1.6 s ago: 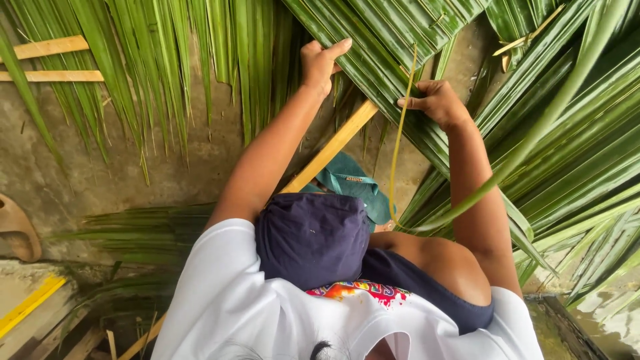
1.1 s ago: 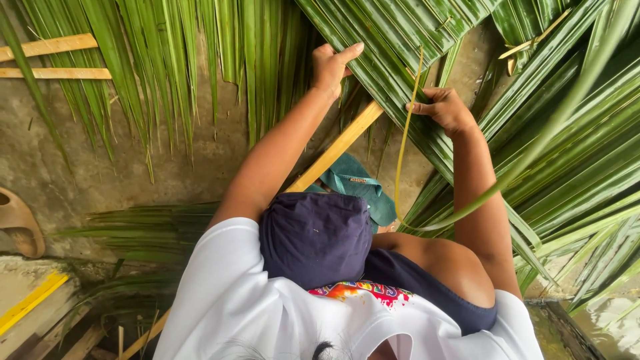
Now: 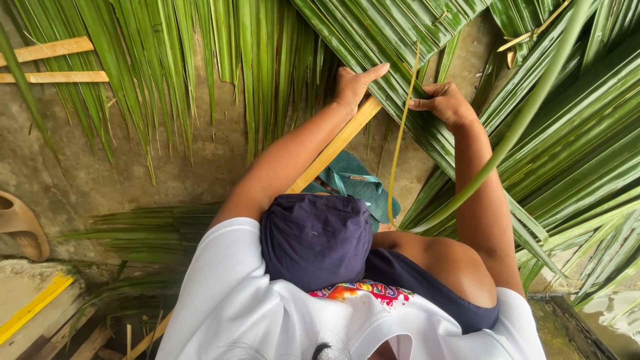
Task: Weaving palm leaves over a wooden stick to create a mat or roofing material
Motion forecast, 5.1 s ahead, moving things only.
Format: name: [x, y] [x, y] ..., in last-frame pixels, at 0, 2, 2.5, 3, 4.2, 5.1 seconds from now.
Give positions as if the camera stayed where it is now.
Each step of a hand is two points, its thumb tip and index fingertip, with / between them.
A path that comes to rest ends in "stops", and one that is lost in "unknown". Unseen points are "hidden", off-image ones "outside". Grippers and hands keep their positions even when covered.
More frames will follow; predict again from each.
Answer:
long green palm leaflet: [396, 88] [432, 94] [432, 94] [432, 94] [395, 95] [383, 91]
long green palm leaflet: hidden hidden hidden hidden [500, 182] [371, 93]
left hand: [386, 68]/[381, 72] [386, 142]/[388, 146] [372, 136]/[377, 138] [381, 137]/[388, 138] [358, 63]/[359, 65] [361, 84]/[355, 77]

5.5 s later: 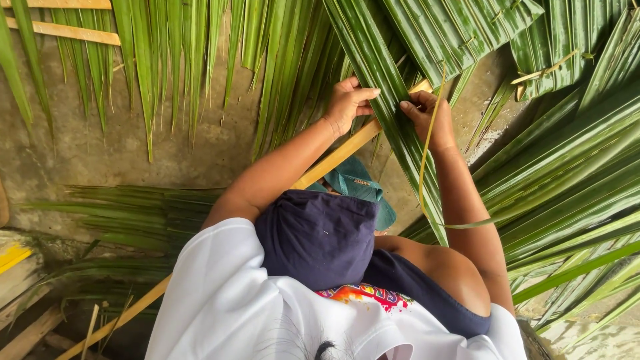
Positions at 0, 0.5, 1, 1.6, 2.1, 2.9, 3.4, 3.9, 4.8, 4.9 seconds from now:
long green palm leaflet: [394, 102] [393, 106] [403, 109] [411, 101] [411, 98] [411, 98] [412, 96] [417, 97] stops
long green palm leaflet: [385, 102] [385, 108] [395, 114] [402, 107] [402, 105] [402, 106] [403, 104] [411, 103] stops
left hand: [380, 91]/[374, 85] [383, 86]/[376, 85] [378, 82]/[371, 82] [388, 63]/[380, 66] [386, 62]/[377, 65] [406, 82]/[401, 86] [406, 79]/[379, 88] [409, 75]/[390, 92] [415, 76]/[399, 91] [415, 77]/[403, 88]
right hand: [400, 105]/[404, 104] [400, 107]/[404, 103] [413, 126]/[424, 121] [418, 117]/[425, 112] [418, 111]/[423, 104] [417, 113]/[423, 106] [417, 111]/[428, 100] [413, 129]/[434, 103] [411, 123]/[435, 108] [413, 123]/[434, 107]

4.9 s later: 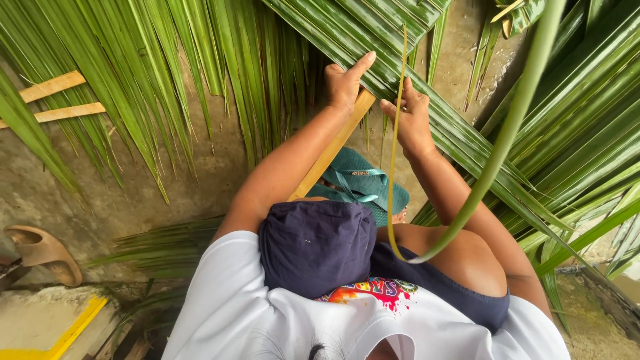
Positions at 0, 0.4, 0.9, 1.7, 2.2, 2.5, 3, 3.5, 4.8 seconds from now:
long green palm leaflet: [387, 76] [390, 79] [385, 74] [350, 24] [356, 36] [346, 33] [341, 31] [344, 31] [351, 36]
long green palm leaflet: [378, 86] [381, 89] [376, 84] [339, 37] [346, 47] [336, 41] [332, 41] [335, 42] [340, 47]
thin yellow-green stitching strip: [392, 242] [392, 242] [392, 242] [331, 264] [311, 247] [336, 184] [347, 192] [403, 223] [444, 227]
right hand: [384, 102]/[404, 78] [391, 108]/[402, 81] [387, 86]/[401, 80] [385, 64]/[388, 64] [387, 56]/[393, 55] [386, 57]/[388, 52] [386, 54]/[390, 52] [392, 53]/[394, 48] [426, 54]/[406, 53]

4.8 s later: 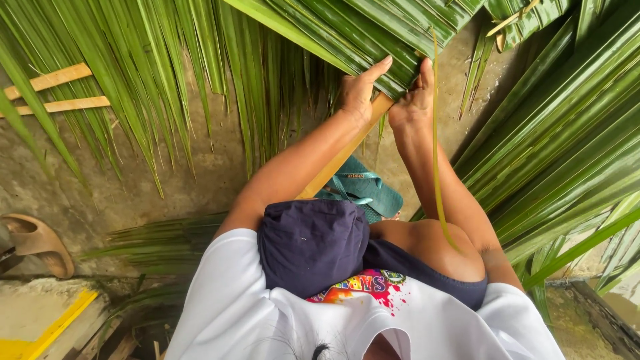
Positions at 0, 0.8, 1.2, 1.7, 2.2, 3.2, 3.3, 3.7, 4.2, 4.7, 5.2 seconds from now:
long green palm leaflet: [355, 42] [354, 38] [357, 37] [343, 37] [336, 44] [342, 31] [344, 30] [342, 38] [327, 51] [326, 52] [332, 47]
long green palm leaflet: [344, 53] [343, 49] [346, 48] [332, 51] [327, 57] [331, 45] [333, 44] [329, 51] [316, 63] [315, 63] [321, 58]
woven palm leaf panel: [385, 26] [380, 25] [387, 24] [374, 23] [364, 28] [372, 24] [374, 22] [368, 25] [361, 32] stops
thin yellow-green stitching strip: [446, 236] [414, 190] [373, 149] [306, 203] [364, 236] [330, 176] [415, 203] [371, 212] [380, 267] [348, 262] [367, 258]
left hand: [388, 63]/[387, 64] [384, 57]/[386, 70] [386, 55]/[390, 62] [372, 60]/[376, 59] [362, 65]/[363, 82] [376, 53]/[378, 58] [377, 51]/[378, 60] [373, 61]/[373, 66] [378, 74]/[363, 78] [367, 76]/[350, 90] [377, 74]/[366, 91]
right hand: [430, 61]/[410, 60] [397, 99]/[384, 103] [413, 91]/[395, 101] [421, 72]/[404, 64] [375, 111]/[372, 107] [390, 96]/[377, 103] [390, 93]/[379, 108] [402, 90]/[393, 96] [398, 88]/[390, 90] [392, 94]/[386, 98] [371, 107]/[370, 122]

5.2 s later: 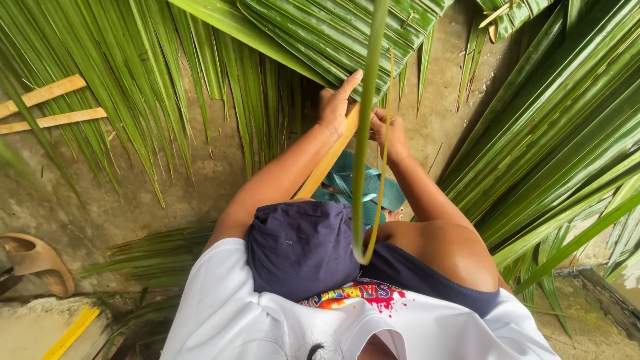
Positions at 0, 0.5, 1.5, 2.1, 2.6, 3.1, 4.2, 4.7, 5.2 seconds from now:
thin yellow-green stitching strip: [368, 258] [380, 245] [406, 234] [412, 257] [406, 253] [402, 252] [361, 278] [374, 282] [357, 288]
left hand: [367, 72]/[358, 90] [365, 74]/[353, 84] [367, 71]/[355, 77] [366, 74]/[364, 79] [370, 65]/[367, 74] [369, 63]/[366, 72] [371, 66]/[366, 66] [370, 66]/[364, 68] [370, 69]/[363, 71]
right hand: [364, 106]/[364, 120] [375, 102]/[378, 99] [380, 73]/[382, 82] [385, 63]/[382, 65] [382, 95]/[380, 99] [376, 104]/[368, 109] [391, 97]/[401, 88] [382, 98]/[399, 86] [382, 98]/[399, 88]

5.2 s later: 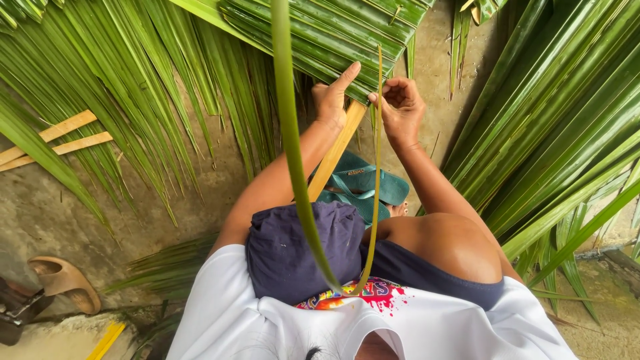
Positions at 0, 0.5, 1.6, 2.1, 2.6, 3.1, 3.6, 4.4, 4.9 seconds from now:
long green palm leaflet: [315, 48] [313, 47] [314, 48] [318, 53] [318, 52] [318, 46] [319, 44] [299, 35] [303, 38]
long green palm leaflet: [307, 62] [306, 60] [307, 61] [308, 65] [310, 64] [311, 59] [311, 56] [291, 47] [297, 51]
flat wooden stick: [336, 153] [334, 151] [332, 152] [336, 152] [337, 151] [337, 148] [336, 147] [332, 142] [340, 134]
woven palm leaf panel: [335, 30] [333, 29] [334, 29] [338, 32] [343, 30] [345, 25] [344, 23] outside outside
thin yellow-green stitching strip: [360, 288] [358, 278] [383, 278] [362, 282] [375, 271] [344, 251] [375, 259] [378, 215] [355, 183]
left hand: [355, 68]/[349, 71] [351, 64]/[348, 68] [360, 72]/[359, 73] [359, 74]/[357, 72] [360, 74]/[353, 86] [359, 60]/[361, 61] [360, 54]/[361, 57] [372, 43]/[352, 51] [373, 49]/[354, 65]
right hand: [370, 96]/[386, 84] [378, 99]/[384, 78] [395, 66]/[392, 59] [380, 59]/[386, 49] [377, 63]/[387, 50] [376, 61]/[389, 43] [372, 50]/[375, 55] [370, 53]/[374, 56] [370, 49]/[381, 53]

